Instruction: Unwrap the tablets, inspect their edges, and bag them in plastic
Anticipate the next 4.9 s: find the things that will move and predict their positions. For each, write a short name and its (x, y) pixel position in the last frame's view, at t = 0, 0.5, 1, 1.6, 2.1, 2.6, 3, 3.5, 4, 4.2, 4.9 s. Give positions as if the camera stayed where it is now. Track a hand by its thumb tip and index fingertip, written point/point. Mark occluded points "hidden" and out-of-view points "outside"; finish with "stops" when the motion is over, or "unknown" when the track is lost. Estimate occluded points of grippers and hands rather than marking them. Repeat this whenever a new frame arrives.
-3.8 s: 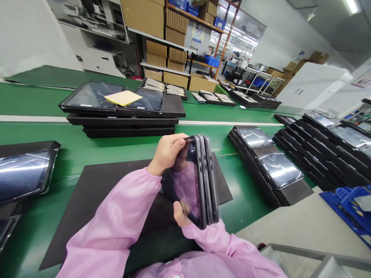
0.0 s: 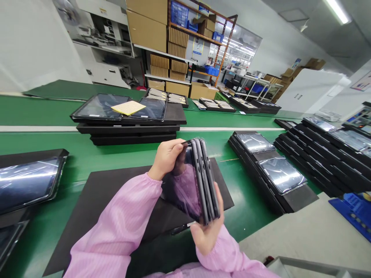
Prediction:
gray tablet in clear plastic film: (210, 178) (212, 187) (188, 165) (188, 161) (190, 162) (186, 168) (198, 178) (182, 162) (201, 162) (203, 167) (207, 168)
gray tablet in clear plastic film: (204, 180) (206, 189) (183, 167) (184, 163) (186, 163) (181, 170) (194, 182) (176, 163) (196, 163) (198, 169) (202, 170)
gray tablet in clear plastic film: (184, 182) (180, 187) (173, 175) (170, 172) (172, 171) (165, 175) (175, 184) (166, 169) (180, 170) (182, 174) (184, 175)
left hand: (184, 143)/(179, 157) (153, 149)/(158, 159) (143, 108)/(155, 131) (156, 112)/(153, 133) (153, 112)/(153, 134) (137, 113)/(160, 136) (154, 140)/(179, 135) (145, 109)/(165, 129) (169, 117)/(184, 128) (173, 121)/(189, 129) (174, 122)/(191, 129)
right hand: (188, 214)/(199, 185) (193, 213)/(207, 189) (169, 208)/(170, 211) (171, 203)/(167, 209) (171, 206)/(168, 208) (187, 215)/(191, 187) (179, 204)/(184, 210) unknown

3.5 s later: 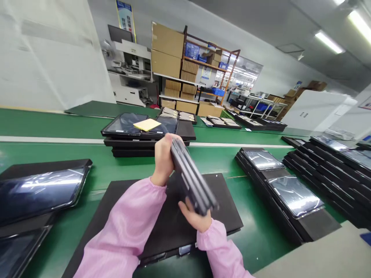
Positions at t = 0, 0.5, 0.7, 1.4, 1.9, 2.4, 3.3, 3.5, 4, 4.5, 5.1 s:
gray tablet in clear plastic film: (198, 175) (212, 177) (214, 182) (218, 183) (218, 168) (224, 167) (222, 162) (222, 163) (225, 166) stops
gray tablet in clear plastic film: (193, 175) (207, 178) (209, 183) (213, 184) (214, 170) (221, 168) (219, 163) (220, 164) (223, 167) stops
gray tablet in clear plastic film: (184, 181) (193, 183) (194, 187) (196, 188) (199, 176) (203, 174) (202, 171) (202, 171) (205, 174) stops
left hand: (174, 131)/(184, 146) (190, 137)/(199, 145) (193, 140)/(203, 146) (193, 140)/(205, 146) (197, 132)/(201, 148) (203, 134)/(201, 150) (204, 132)/(202, 148) (205, 134)/(202, 149) (210, 138)/(208, 152) (208, 138)/(204, 153) (208, 139)/(204, 154)

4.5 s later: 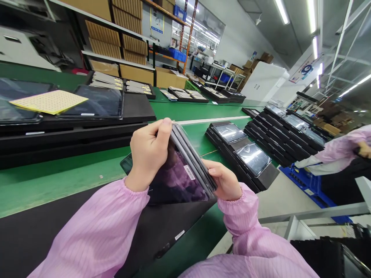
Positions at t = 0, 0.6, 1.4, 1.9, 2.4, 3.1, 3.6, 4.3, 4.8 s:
gray tablet in clear plastic film: (198, 158) (199, 157) (185, 171) (131, 241) (113, 210) (120, 206) (120, 212) (129, 215) (194, 174)
gray tablet in clear plastic film: (194, 159) (193, 158) (178, 177) hidden hidden hidden hidden outside (64, 270)
gray tablet in clear plastic film: (173, 173) (171, 171) (162, 188) hidden hidden hidden hidden hidden hidden
left hand: (168, 118)/(167, 141) (169, 120)/(167, 142) (141, 125)/(156, 144) outside/(83, 249) (86, 267)/(79, 236) (91, 274)/(88, 239) (94, 269)/(92, 242) outside/(69, 269) unknown
right hand: (206, 171)/(192, 175) (202, 166)/(187, 173) (185, 185)/(165, 209) (149, 242)/(143, 220) (139, 197)/(149, 191) outside outside (169, 203)/(168, 202) (192, 201)/(192, 193)

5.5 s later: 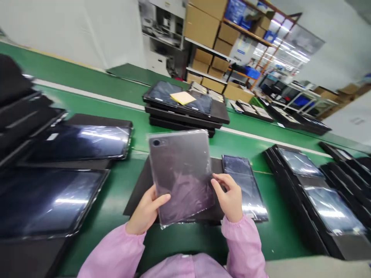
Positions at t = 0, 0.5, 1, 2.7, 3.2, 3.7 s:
gray tablet in clear plastic film: (181, 176) (179, 175) (187, 177) (238, 177) (209, 182) (206, 184)
left hand: (171, 192)/(170, 181) (172, 197)/(175, 187) (173, 199)/(174, 191) unknown
right hand: (214, 178)/(211, 177) (193, 183)/(192, 191) outside/(152, 270) (254, 196)/(253, 192) (198, 211)/(180, 196) (182, 218)/(187, 192)

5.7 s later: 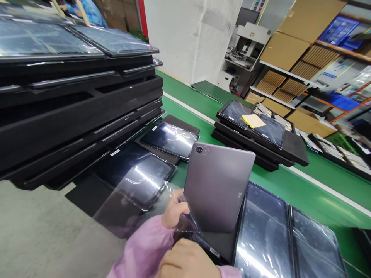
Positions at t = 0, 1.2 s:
gray tablet in clear plastic film: (216, 189) (212, 181)
left hand: (185, 207)/(187, 198) (197, 192)/(196, 191)
right hand: outside (232, 219)/(236, 195)

